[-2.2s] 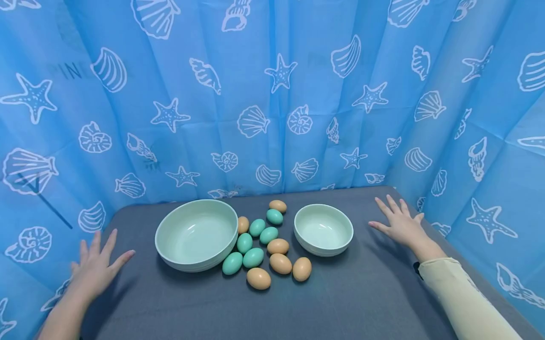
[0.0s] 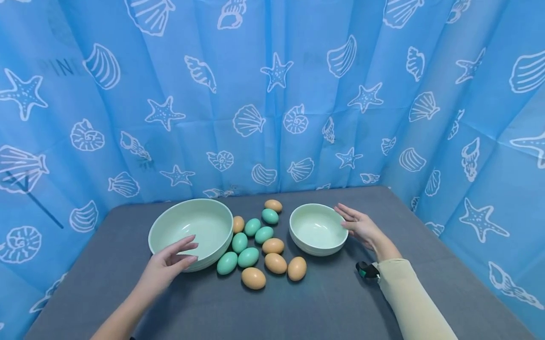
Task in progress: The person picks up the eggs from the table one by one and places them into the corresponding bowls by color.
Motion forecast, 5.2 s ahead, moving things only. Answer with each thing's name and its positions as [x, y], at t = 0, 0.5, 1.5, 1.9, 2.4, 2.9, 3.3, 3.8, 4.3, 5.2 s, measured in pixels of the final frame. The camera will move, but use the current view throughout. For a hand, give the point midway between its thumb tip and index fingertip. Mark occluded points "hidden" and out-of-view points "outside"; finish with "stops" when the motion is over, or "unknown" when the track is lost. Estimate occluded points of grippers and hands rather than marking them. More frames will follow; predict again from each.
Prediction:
brown egg: [253, 278] [253, 278] [253, 278] [253, 278] [254, 278] [256, 278] [258, 277] [258, 274] [257, 269] [270, 253]
left hand: [201, 246] [225, 258] [251, 271] [255, 275] [262, 276] [265, 278] [267, 279] [267, 273] [265, 267] [276, 251]

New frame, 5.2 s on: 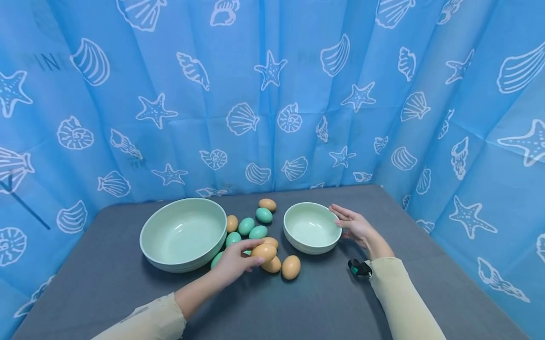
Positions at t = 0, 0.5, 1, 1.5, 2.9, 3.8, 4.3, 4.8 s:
brown egg: [264, 252] [269, 245] [273, 240] [280, 238] [306, 223] [318, 221] [318, 225] [320, 236]
left hand: [270, 250] [275, 242] [280, 237] [286, 234] [311, 220] [325, 219] [327, 224] [328, 235]

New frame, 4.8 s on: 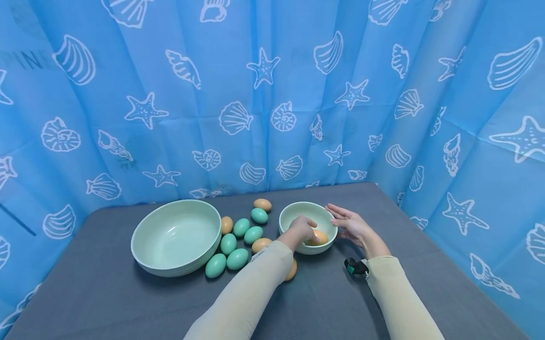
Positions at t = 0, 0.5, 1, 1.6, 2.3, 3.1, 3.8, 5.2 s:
brown egg: [316, 237] [317, 236] [317, 237] [302, 240] stops
brown egg: [290, 269] [290, 269] [290, 269] [290, 269] [290, 269] [287, 270] [289, 270] [301, 233]
left hand: [323, 235] [325, 235] [324, 232] [317, 227] [301, 252] [297, 270] [300, 276] [311, 231]

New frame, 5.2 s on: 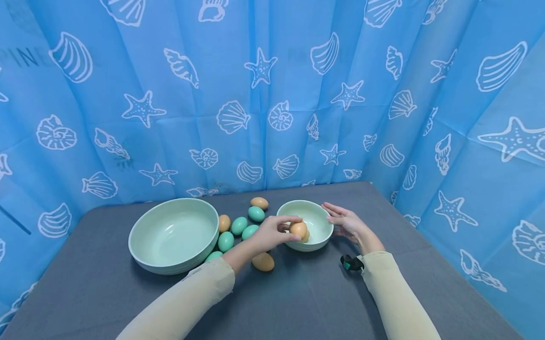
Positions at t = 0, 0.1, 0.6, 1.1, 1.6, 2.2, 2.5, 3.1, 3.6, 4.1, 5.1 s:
brown egg: [298, 230] [299, 226] [301, 219] [301, 214] [302, 216] [304, 225] stops
left hand: [307, 228] [309, 225] [312, 216] [312, 212] [312, 213] [314, 221] [314, 221] [313, 217] [308, 217] [301, 216] [280, 240]

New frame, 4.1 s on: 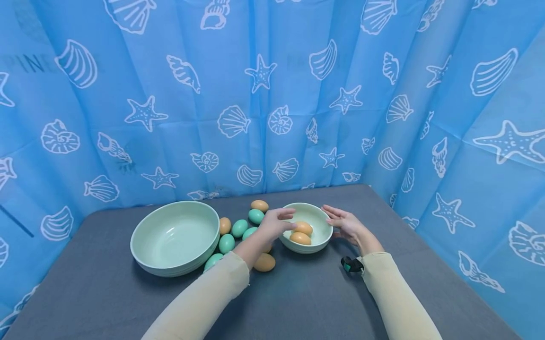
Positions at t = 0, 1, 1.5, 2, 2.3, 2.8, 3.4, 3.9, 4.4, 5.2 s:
brown egg: [264, 263] [264, 263] [264, 263] [263, 262] [266, 264] [266, 264] [267, 259] [268, 250] [274, 242] [289, 225]
left hand: [301, 218] [280, 242] [273, 252] [273, 259] [278, 263] [280, 268] [280, 260] [280, 252] [285, 241] [299, 223]

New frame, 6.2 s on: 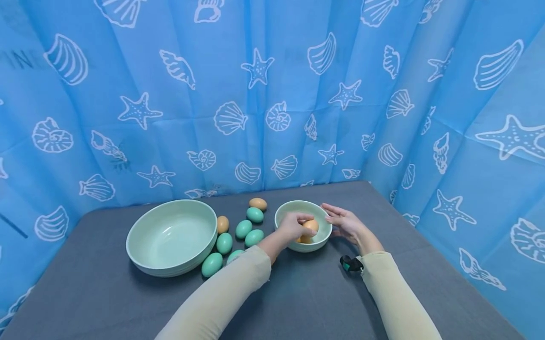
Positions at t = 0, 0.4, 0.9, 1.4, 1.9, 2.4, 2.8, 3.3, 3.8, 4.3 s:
brown egg: [255, 255] [255, 255] [255, 255] [255, 255] [255, 255] [255, 255] [255, 255] [255, 255] [255, 255] [260, 266]
left hand: [321, 226] [327, 232] [329, 233] [327, 234] [324, 232] [315, 229] [297, 239] [278, 247] [275, 255] [274, 257]

